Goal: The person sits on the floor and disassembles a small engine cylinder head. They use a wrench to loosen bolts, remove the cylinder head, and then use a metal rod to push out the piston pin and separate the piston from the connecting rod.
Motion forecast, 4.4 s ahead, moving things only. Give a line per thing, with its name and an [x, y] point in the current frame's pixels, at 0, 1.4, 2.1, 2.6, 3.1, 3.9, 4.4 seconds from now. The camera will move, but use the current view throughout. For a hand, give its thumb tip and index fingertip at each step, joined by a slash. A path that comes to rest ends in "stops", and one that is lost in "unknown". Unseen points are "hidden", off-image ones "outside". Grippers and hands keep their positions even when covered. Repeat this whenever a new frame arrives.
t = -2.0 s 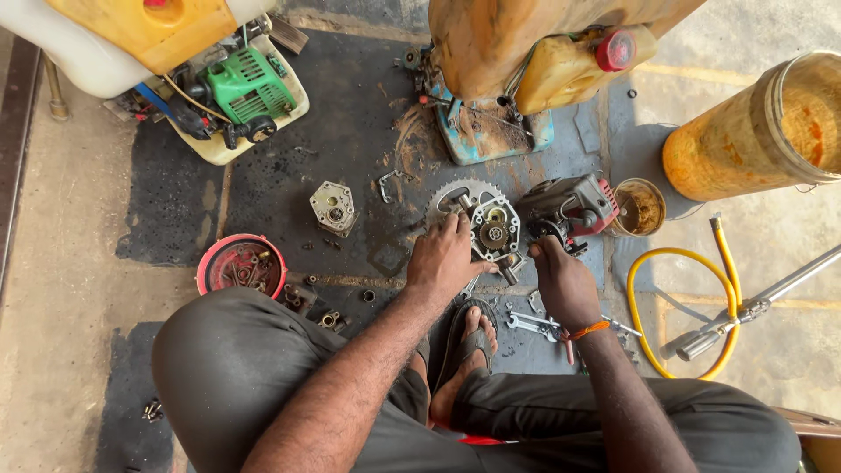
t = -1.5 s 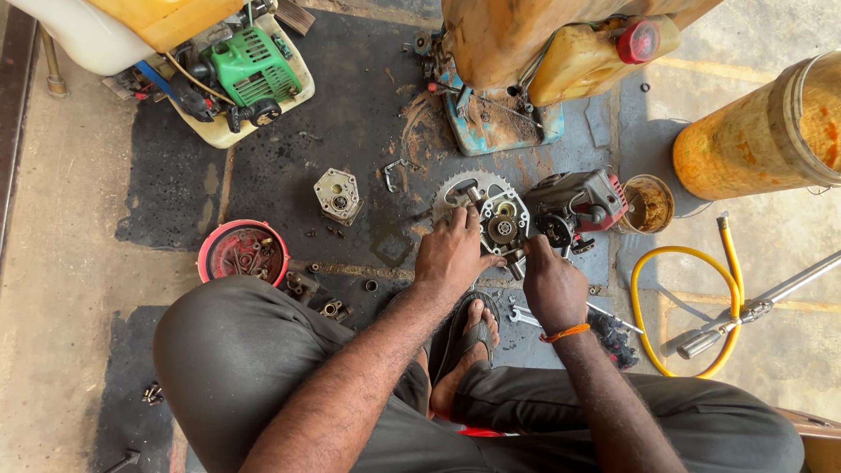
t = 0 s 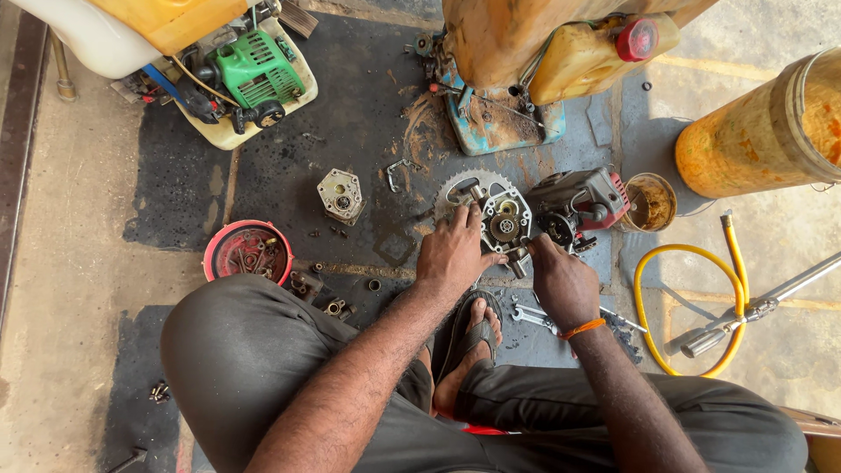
right hand: [531, 249]/[539, 249] [527, 247]/[534, 252] [532, 246]/[540, 249] [535, 248]/[538, 242] [540, 247]/[539, 238] [540, 255]/[543, 249] [545, 234]/[550, 232]

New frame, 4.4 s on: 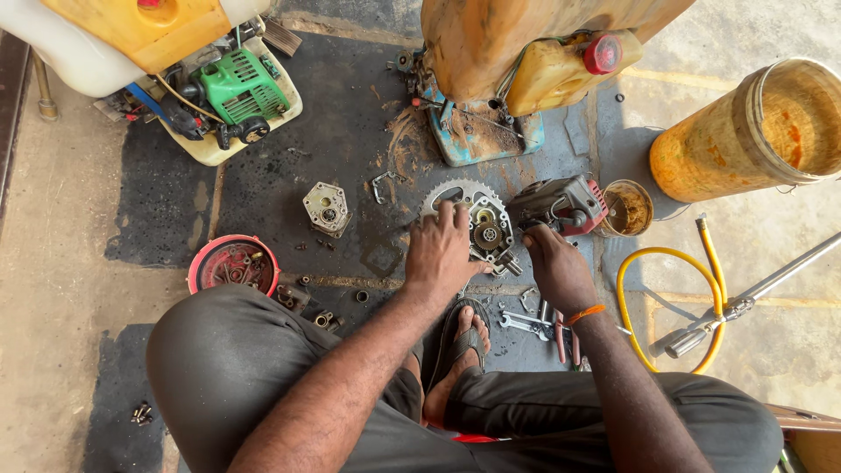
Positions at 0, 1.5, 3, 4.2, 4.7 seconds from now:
left hand: [489, 275]/[457, 205] [477, 272]/[443, 192] [483, 268]/[448, 191] stops
right hand: [525, 240]/[530, 237] [499, 262]/[506, 264] stops

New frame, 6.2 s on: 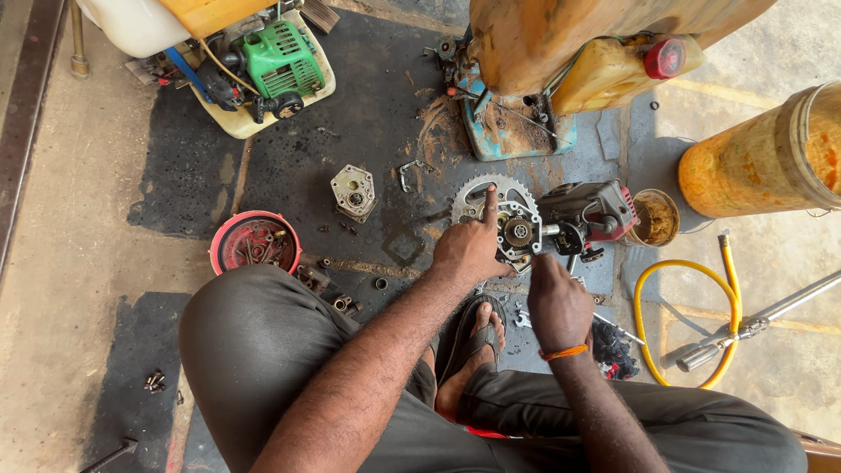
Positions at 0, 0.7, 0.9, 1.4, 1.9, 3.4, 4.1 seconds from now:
metal engine housing with shafts: [518, 233] [518, 234] [519, 234] [522, 240] [523, 242] [555, 296] [544, 287]
left hand: [515, 275]/[483, 184] [516, 276]/[483, 185] [516, 280]/[485, 187] [519, 282]/[482, 194] [519, 264]/[482, 200] [512, 227]/[561, 247] [502, 215]/[537, 234]
right hand: [536, 265]/[541, 267] [546, 261]/[551, 263] [551, 261]/[554, 265] [575, 278]/[578, 277] [532, 326]/[541, 328] [536, 340]/[613, 263] [518, 314]/[588, 248]

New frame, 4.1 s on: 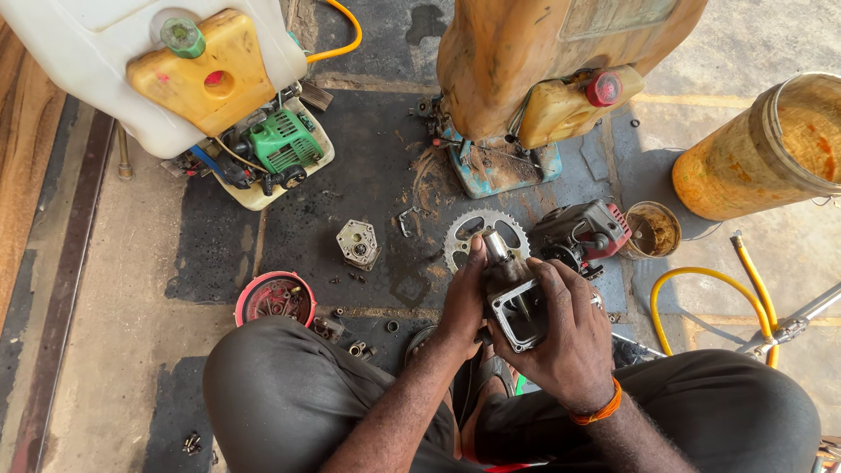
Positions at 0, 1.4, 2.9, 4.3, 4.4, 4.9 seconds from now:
metal engine housing with shafts: [515, 302] [524, 294] [549, 259] [498, 258] [500, 258] [492, 261]
T-handle socket wrench: hidden hidden [658, 323] [720, 281] [665, 299] [600, 320]
left hand: [470, 242]/[512, 255] [476, 250]/[525, 259] [508, 213]/[558, 226] [434, 236]/[479, 228] stops
right hand: [491, 329]/[537, 260] [518, 346]/[555, 251] [644, 320]/[659, 330] [725, 368]/[694, 361] [679, 382]/[658, 372] [625, 391]/[616, 384]

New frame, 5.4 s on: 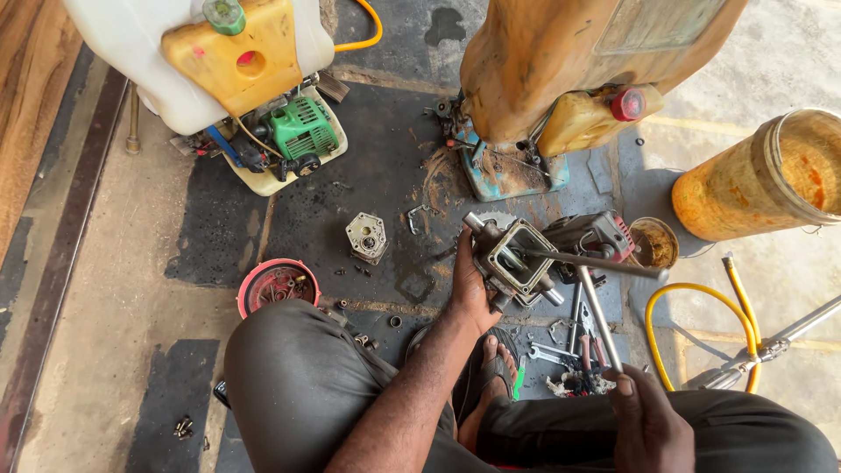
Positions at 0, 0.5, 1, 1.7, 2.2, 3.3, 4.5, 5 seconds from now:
metal engine housing with shafts: [515, 260] [521, 263] [524, 267] [529, 269] [530, 266] [538, 277] stops
T-handle socket wrench: [597, 313] [719, 368] [725, 363] [812, 367] [684, 339] [645, 341] [651, 349] [641, 347]
left hand: [462, 231]/[500, 230] [467, 229]/[507, 229] [469, 230]/[507, 230] [474, 232]/[515, 235] [478, 231]/[516, 237] [488, 234]/[528, 244] [481, 235]/[518, 240] [488, 232]/[524, 239]
right hand: [625, 389]/[615, 382] [680, 410]/[662, 395] [662, 397]/[652, 381] [650, 402]/[643, 384] [680, 407]/[668, 385] [661, 418]/[637, 403] [660, 413]/[643, 397] [637, 404]/[633, 395]

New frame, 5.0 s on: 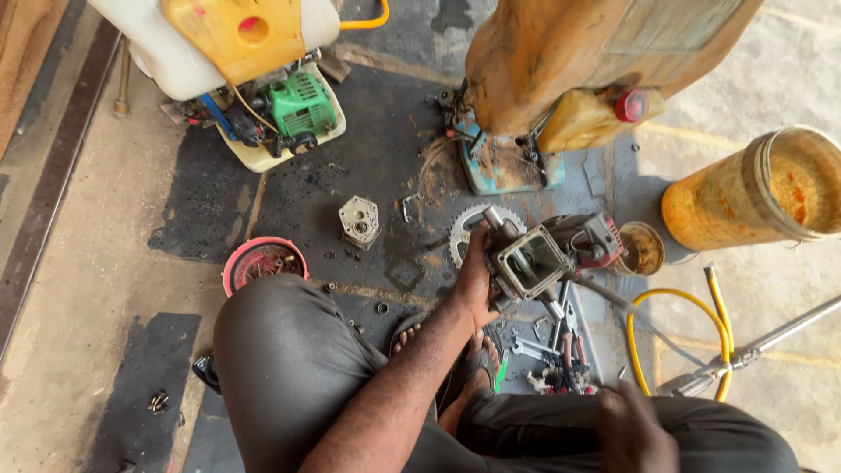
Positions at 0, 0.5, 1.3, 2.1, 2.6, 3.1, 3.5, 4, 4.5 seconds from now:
metal engine housing with shafts: [528, 264] [530, 266] [529, 268] [551, 304] [550, 317] [547, 328] [560, 324] [560, 324] [571, 320]
T-handle socket wrench: [622, 344] [783, 292] [586, 334] [669, 291] [605, 273] [606, 288] [622, 284] [615, 288] [629, 291]
left hand: [481, 223]/[515, 232] [484, 224]/[518, 239] [486, 229]/[522, 239] [518, 241]/[573, 272] [518, 257]/[552, 275] [519, 254]/[551, 278] [523, 253]/[557, 287] [528, 252]/[556, 279] [532, 255]/[557, 284]
right hand: [614, 398]/[610, 390] [629, 410]/[615, 398] [613, 411]/[605, 399] [626, 346]/[631, 325] [578, 336]/[592, 309] [578, 351]/[591, 318] [592, 345]/[596, 315] [592, 342]/[597, 310] [602, 340]/[607, 312]

